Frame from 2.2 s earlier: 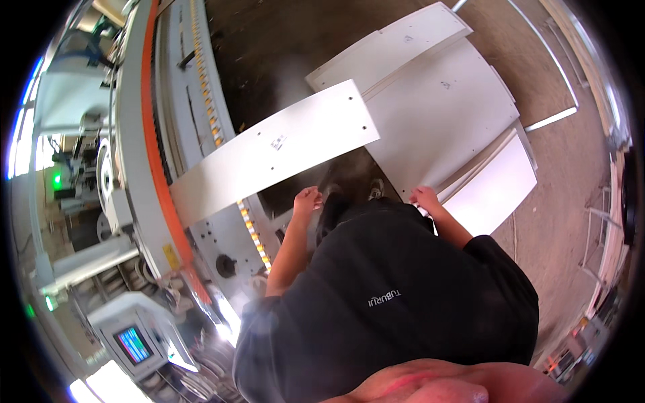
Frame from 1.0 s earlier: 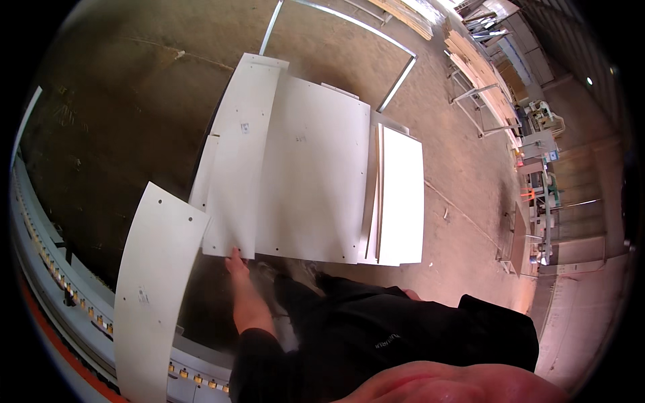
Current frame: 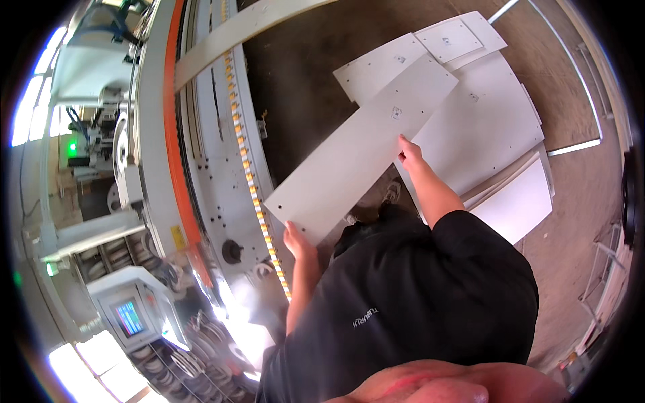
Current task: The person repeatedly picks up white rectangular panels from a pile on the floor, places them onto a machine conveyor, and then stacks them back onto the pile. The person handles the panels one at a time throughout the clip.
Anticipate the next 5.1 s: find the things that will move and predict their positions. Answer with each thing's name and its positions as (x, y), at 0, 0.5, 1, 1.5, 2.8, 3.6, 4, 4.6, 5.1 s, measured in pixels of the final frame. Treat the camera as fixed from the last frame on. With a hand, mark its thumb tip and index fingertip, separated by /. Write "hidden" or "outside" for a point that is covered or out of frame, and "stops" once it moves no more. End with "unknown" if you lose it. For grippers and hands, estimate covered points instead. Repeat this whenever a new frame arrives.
long white panel with label: (358, 151) (326, 230) (316, 241) (338, 208) (274, 229) (202, 16) stops
small white panel with label: (378, 65) (378, 65) (378, 65) (378, 65) (378, 65) (378, 65) (378, 65) (395, 75) (369, 92)
left hand: (286, 225)/(295, 222) (245, 272)/(253, 275) (234, 254)/(222, 247) (252, 291)/(246, 291) (245, 250)/(235, 253) (336, 201)/(339, 205) (359, 158)/(358, 160) (376, 99)/(347, 109) (341, 122)/(339, 126)
right hand: (399, 136)/(396, 140) (458, 154)/(449, 156) (463, 200)/(459, 198) (450, 220)/(446, 215) (390, 205)/(388, 207) (425, 201)/(423, 205) (430, 246)/(427, 248) (399, 288)/(395, 286) (404, 269)/(402, 270)

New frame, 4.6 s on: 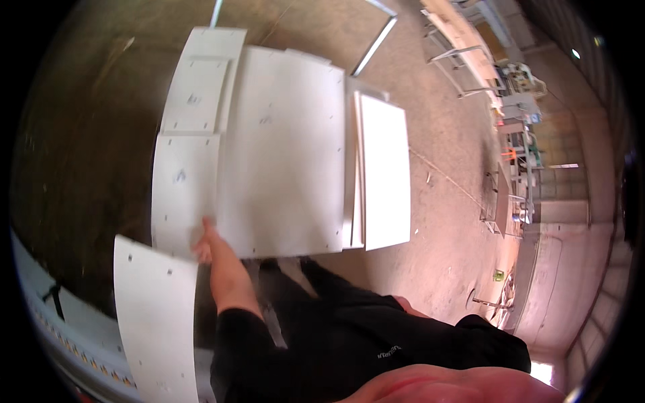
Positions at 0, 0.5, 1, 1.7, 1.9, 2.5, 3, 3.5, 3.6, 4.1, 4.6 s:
small white panel with label: (186, 189) (194, 239) (214, 278) (379, 359) (373, 373) (360, 397) outside outside outside outside outside
left hand: (194, 220)/(187, 256) (204, 278)/(204, 278) (221, 304)/(217, 304) (348, 367)/(337, 371) (349, 374)/(345, 380) (365, 388)/(368, 383) (358, 395)/(353, 388) (339, 402)/(332, 398) outside/(324, 399) outside (299, 359)/(294, 354)
right hand: (384, 291)/(379, 292) (370, 281)/(367, 281) (345, 244)/(343, 243) (362, 366)/(348, 361) (371, 382)/(357, 380) (324, 377)/(312, 378) (335, 328)/(326, 321) (344, 300)/(338, 293) (348, 299)/(342, 292) (332, 286)/(330, 280) (328, 244)/(328, 244)

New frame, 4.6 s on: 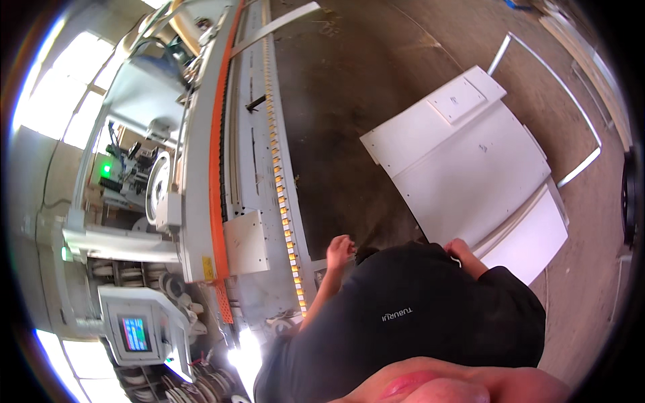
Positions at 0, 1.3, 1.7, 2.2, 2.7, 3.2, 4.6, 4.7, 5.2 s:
small white panel with label: (457, 100) (463, 110) (465, 113) (449, 180) (383, 199) (291, 249) (289, 293) stops
left hand: (346, 239)/(348, 237) (369, 185)/(367, 189) (381, 183)/(380, 186) (412, 196)/(410, 185) (358, 226)/(352, 236) (287, 277)/(297, 272) (286, 320)/(293, 315) stops
right hand: (447, 249)/(447, 252) (462, 135)/(465, 143) (476, 142)/(479, 147) (458, 163)/(461, 154) (428, 156)/(429, 150) (333, 252)/(339, 239) (327, 299)/(328, 285) (328, 299)/(330, 283) (327, 305)/(327, 284)

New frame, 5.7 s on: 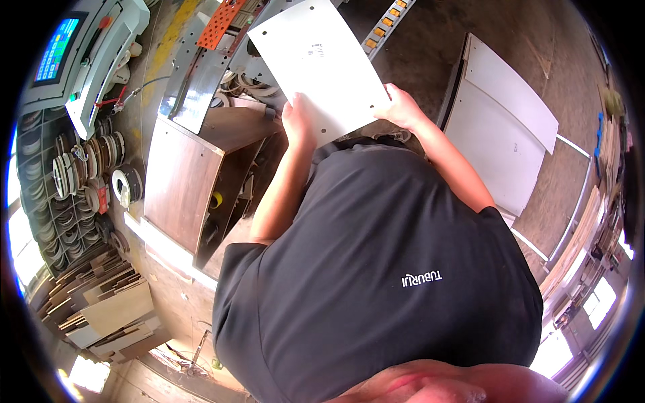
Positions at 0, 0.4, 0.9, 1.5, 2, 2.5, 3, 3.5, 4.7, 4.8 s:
small white panel with label: (319, 66) (319, 67) (319, 70) (260, 61) (279, 26) outside stops
long wide white panel: (516, 90) (516, 90) (516, 90) (516, 90) (516, 90) (516, 90) (516, 90) (513, 95) (467, 93) (459, 90)
left hand: (295, 95)/(306, 96) (297, 97)/(308, 99) (292, 97)/(304, 99) (247, 85)/(256, 83) (264, 38)/(274, 37) (364, 19)/(361, 18) (448, 81)/(446, 83) (457, 67)/(449, 60) (381, 74)/(381, 82) (364, 68)/(365, 77)
right hand: (372, 112)/(380, 93) (371, 114)/(381, 96) (376, 96)/(378, 97) (423, 131)/(421, 132) (439, 167)/(436, 169) (443, 176)/(440, 176) (434, 180)/(430, 182) (414, 190)/(408, 192) (485, 124)/(476, 123) (480, 122)/(472, 120)

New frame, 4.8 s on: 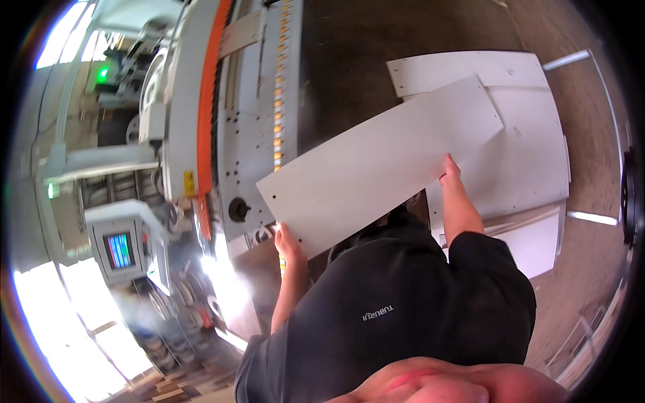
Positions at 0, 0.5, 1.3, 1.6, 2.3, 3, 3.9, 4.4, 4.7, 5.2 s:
long wide white panel: (381, 161) (349, 212) (306, 234) (306, 230) (300, 190) (337, 99) stops
long white panel with label: (443, 71) (443, 71) (443, 71) (443, 71) (443, 71) (443, 71) (443, 71) (475, 58) (482, 70) (479, 165)
left hand: (280, 224)/(290, 224) (245, 242)/(253, 248) (259, 257)/(252, 258) (255, 255)/(248, 254) (252, 218)/(245, 215) (340, 225)/(341, 219) (400, 111)/(398, 112) (403, 93)/(398, 96) (410, 118)/(409, 118) (364, 191)/(361, 184)
right hand: (448, 151)/(443, 153) (490, 194)/(483, 193) (411, 273)/(405, 273) (415, 267)/(409, 267) (408, 219)/(408, 218) (441, 240)/(439, 247) (411, 275)/(409, 275) (396, 282)/(395, 284) (413, 269)/(412, 270) (449, 212)/(447, 215)

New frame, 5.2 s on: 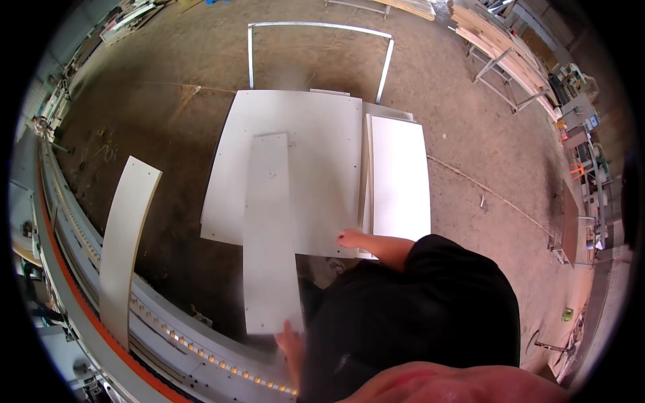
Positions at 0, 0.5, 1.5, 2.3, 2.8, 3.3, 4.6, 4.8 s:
long white panel with label: (270, 232) (293, 303) (332, 349) (316, 385) (282, 372) (220, 281) stops
broad plain white panel: (399, 181) (399, 181) (399, 181) (399, 181) (399, 181) (399, 181) (401, 195) (402, 200)
left hand: (286, 321)/(281, 319) (304, 387)/(307, 380) outside outside outside (295, 380)/(299, 378) (382, 318)/(382, 319) (385, 289)/(382, 290)
right hand: (337, 242)/(341, 243) (313, 252)/(316, 254) (374, 209)/(367, 212) (373, 294)/(374, 297) (332, 282)/(335, 281) (361, 301)/(361, 300) (421, 243)/(419, 253) (412, 259)/(407, 269)

